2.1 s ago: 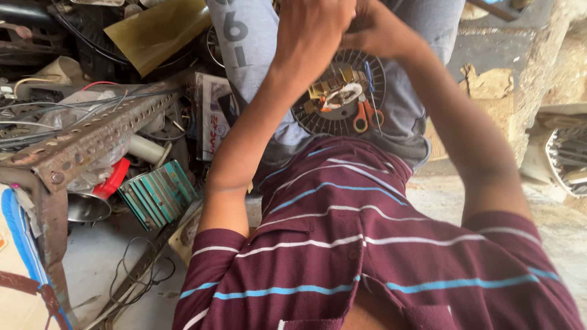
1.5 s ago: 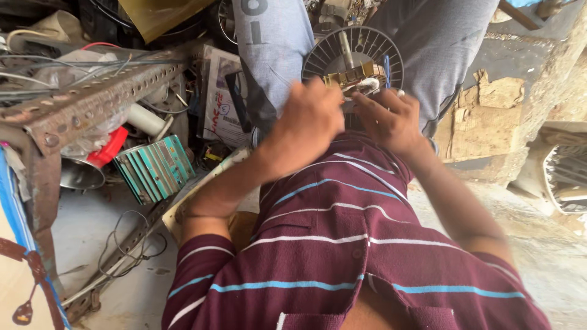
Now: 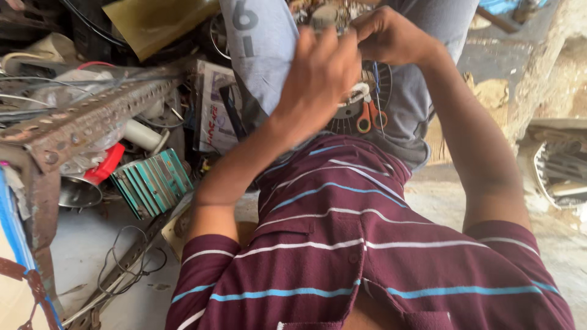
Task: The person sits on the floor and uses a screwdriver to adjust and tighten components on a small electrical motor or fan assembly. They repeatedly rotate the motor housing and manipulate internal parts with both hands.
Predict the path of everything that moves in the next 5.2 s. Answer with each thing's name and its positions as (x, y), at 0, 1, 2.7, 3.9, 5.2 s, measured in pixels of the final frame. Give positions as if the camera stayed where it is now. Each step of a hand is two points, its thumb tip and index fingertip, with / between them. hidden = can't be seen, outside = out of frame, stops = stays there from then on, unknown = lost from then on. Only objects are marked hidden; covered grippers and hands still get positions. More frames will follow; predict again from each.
small fan motor stator with white and copper windings: (358, 90) (347, 89) (347, 89) (347, 89) (342, 88)
left hand: (341, 73)/(340, 69) (356, 17)/(354, 17) unknown
right hand: (353, 58)/(343, 50) (348, 44)/(342, 33) (339, 51)/(337, 45) (348, 56)/(342, 48) (365, 65)/(360, 62)

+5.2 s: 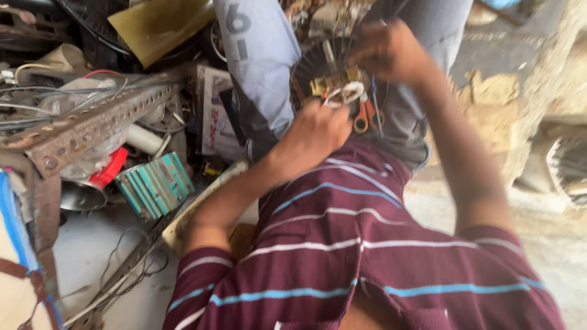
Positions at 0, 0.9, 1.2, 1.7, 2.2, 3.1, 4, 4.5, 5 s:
left hand: (340, 125)/(336, 129) (344, 17)/(336, 8) (346, 118)/(339, 124) (325, 33)/(315, 36) (336, 121)/(334, 122) (355, 29)/(352, 27) unknown
right hand: (361, 65)/(356, 61) (333, 45)/(330, 35) (356, 61)/(351, 55) (345, 115)/(348, 99) (352, 68)/(348, 58) (347, 50)/(340, 36) (349, 40)/(347, 23) (351, 114)/(343, 100) (345, 40)/(346, 22)

